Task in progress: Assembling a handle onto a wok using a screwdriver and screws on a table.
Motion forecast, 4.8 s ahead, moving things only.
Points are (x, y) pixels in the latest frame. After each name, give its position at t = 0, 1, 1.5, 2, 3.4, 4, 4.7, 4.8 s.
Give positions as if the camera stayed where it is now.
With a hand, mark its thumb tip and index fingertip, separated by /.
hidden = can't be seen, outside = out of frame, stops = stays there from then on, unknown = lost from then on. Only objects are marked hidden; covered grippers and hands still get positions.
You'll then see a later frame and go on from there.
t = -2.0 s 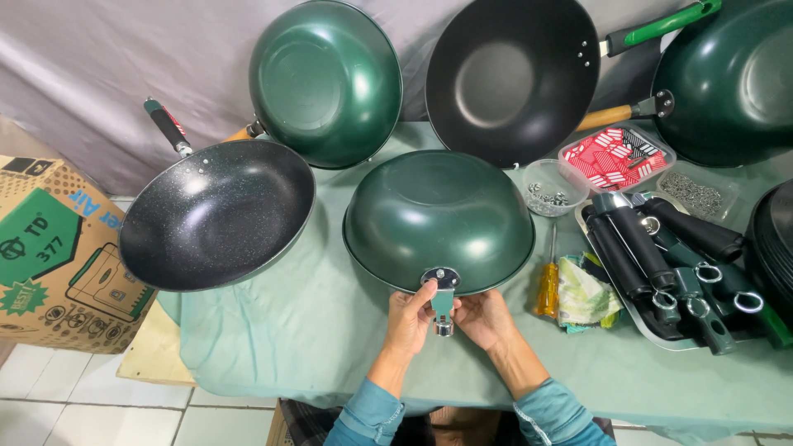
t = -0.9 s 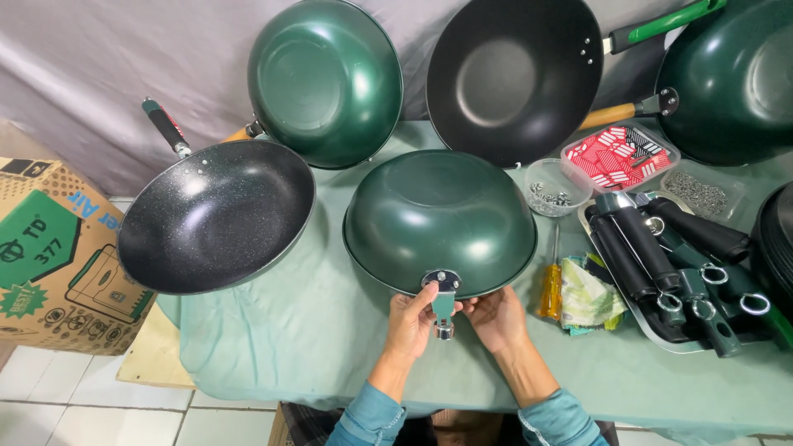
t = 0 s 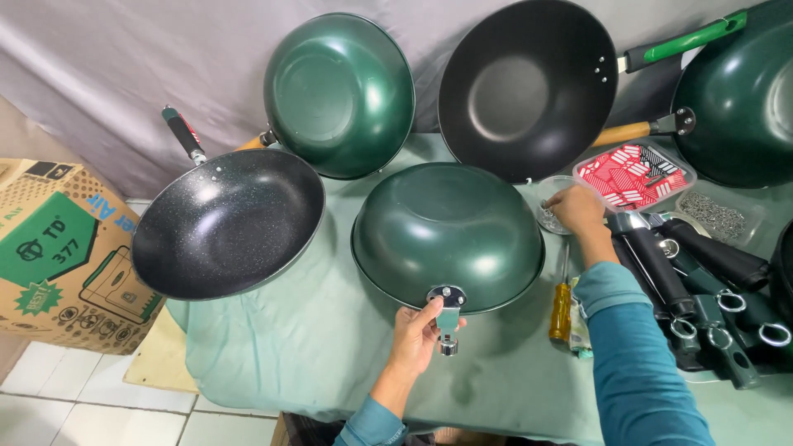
right hand: (555, 207)/(544, 207) (552, 208)/(558, 210) (563, 213)/(566, 208) (566, 195)/(558, 197) (463, 305)/(459, 297) (466, 305)/(461, 300) (459, 302)/(461, 300) (459, 303)/(463, 301)

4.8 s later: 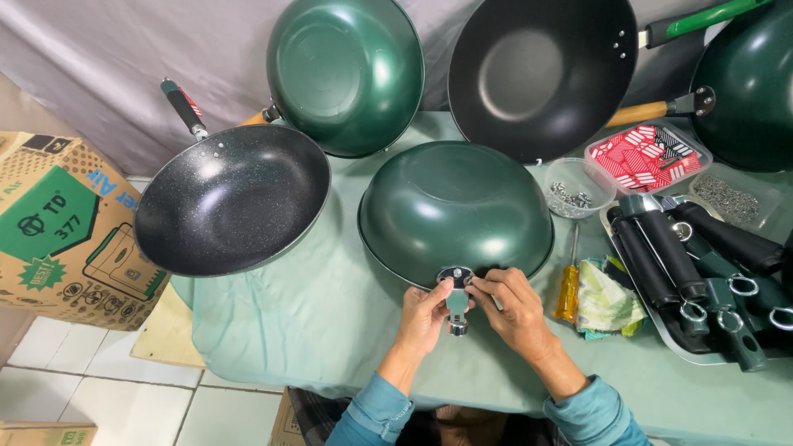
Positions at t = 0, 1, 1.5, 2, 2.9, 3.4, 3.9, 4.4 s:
right hand: (468, 285)/(473, 284) (468, 289)/(478, 284) (505, 290)/(481, 293) (509, 292)/(478, 289) (484, 286)/(471, 282) (475, 283)/(473, 284) (578, 189)/(576, 182) (566, 181)/(566, 183)

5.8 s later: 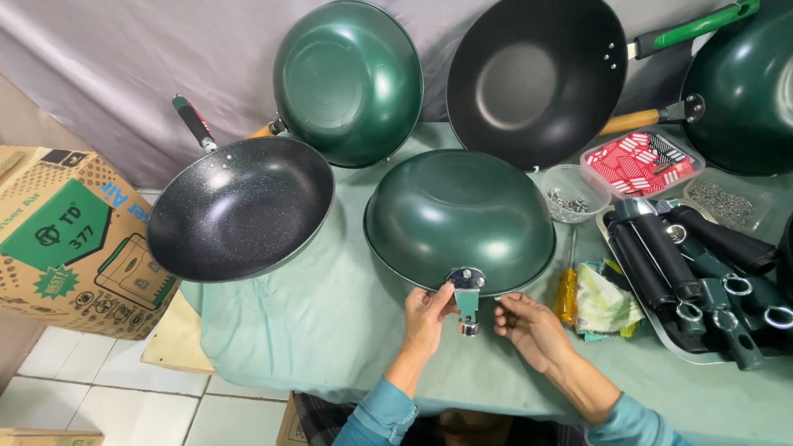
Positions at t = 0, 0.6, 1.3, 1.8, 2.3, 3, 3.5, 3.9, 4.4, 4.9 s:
left hand: (451, 286)/(448, 283) (452, 283)/(450, 280) (449, 284)/(448, 280) (444, 286)/(443, 284) (445, 284)/(447, 300) (445, 288)/(451, 302) (444, 288)/(438, 308) (446, 285)/(448, 299) (449, 282)/(454, 282) (449, 282)/(453, 286)
right hand: (504, 300)/(499, 300) (452, 276)/(446, 268) (454, 277)/(446, 275) (492, 294)/(484, 298) (566, 194)/(563, 193) (574, 197)/(573, 195) (561, 185)/(559, 188) (476, 266)/(472, 259) (454, 277)/(449, 275) (450, 280)/(447, 276)

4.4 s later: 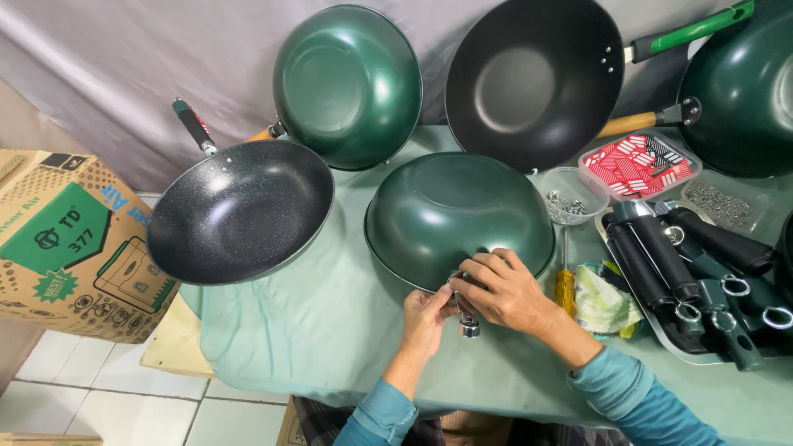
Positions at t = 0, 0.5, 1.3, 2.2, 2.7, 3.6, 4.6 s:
left hand: (453, 288)/(458, 287) (453, 287)/(457, 291) (450, 286)/(457, 292) (451, 287)/(452, 297) (450, 285)/(451, 293) (449, 286)/(453, 293) (445, 286)/(442, 296)
right hand: (459, 283)/(454, 281) (456, 286)/(452, 282) (449, 286)/(453, 279) (485, 277)/(464, 286) (488, 284)/(468, 296) (483, 287)/(468, 295) (481, 288)/(485, 289)

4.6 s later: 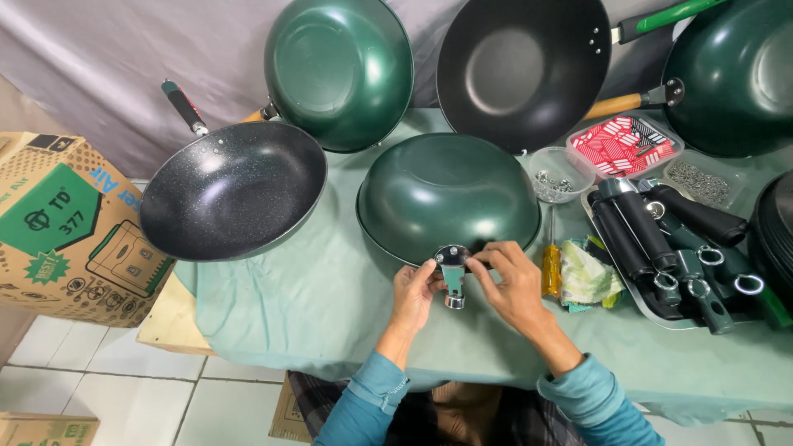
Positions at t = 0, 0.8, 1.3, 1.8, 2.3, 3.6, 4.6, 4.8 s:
green wok with speckled black interior and no grip: (449, 203) (443, 212) (453, 212) (456, 185) (460, 192) (461, 210) stops
metal handle bracket: (452, 276) (423, 290) (405, 284) (336, 241) (320, 223) (343, 207) stops
yellow-handled screwdriver: (551, 260) (551, 260) (551, 260) (551, 260) (551, 260) hidden (559, 267) (576, 280)
left hand: (435, 262)/(433, 271) (392, 288)/(362, 269) (396, 251)/(369, 216) (339, 230)/(340, 197) (370, 246)/(375, 254) (378, 228)/(391, 250) (547, 295)/(555, 277) (570, 312)/(575, 293)
right hand: (470, 260)/(474, 261) (505, 267)/(483, 284) (498, 292)/(487, 292) (503, 264)/(501, 248) (517, 260)/(516, 243) (552, 252)/(558, 234) (561, 296)/(568, 272) (591, 312)/(601, 291)

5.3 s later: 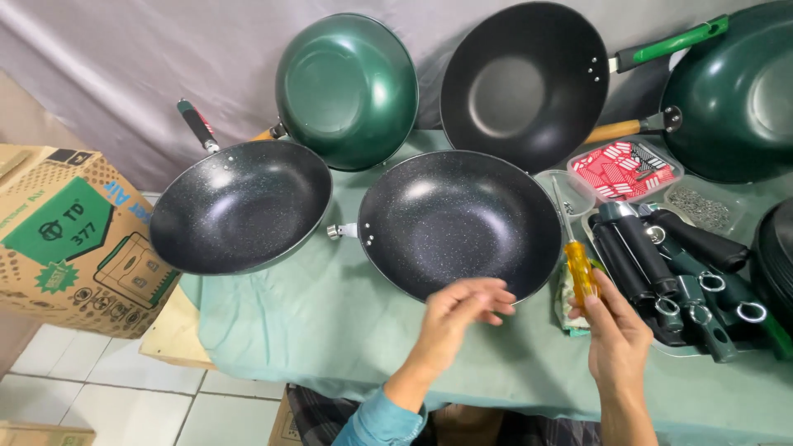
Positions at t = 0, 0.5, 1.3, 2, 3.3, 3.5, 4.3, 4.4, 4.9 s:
green wok with speckled black interior and no grip: (460, 228) (456, 227) (468, 236) (467, 248) (469, 237) stops
metal handle bracket: (344, 230) (341, 226) (365, 188) (361, 196) (347, 207) stops
yellow-handled screwdriver: (574, 248) (498, 227) (451, 247) (457, 217) (439, 213) stops
left hand: (487, 296)/(503, 287) (409, 256)/(365, 239) (351, 213)/(368, 207) (379, 226)/(382, 210) (375, 251)/(364, 207) stops
right hand: (591, 298)/(599, 272) (524, 248)/(523, 230) (491, 256)/(482, 243) (493, 232)/(488, 216) (487, 221)/(479, 208) (486, 221)/(478, 209) (491, 222)/(497, 202) (493, 222)/(495, 209) (488, 226)/(492, 198)

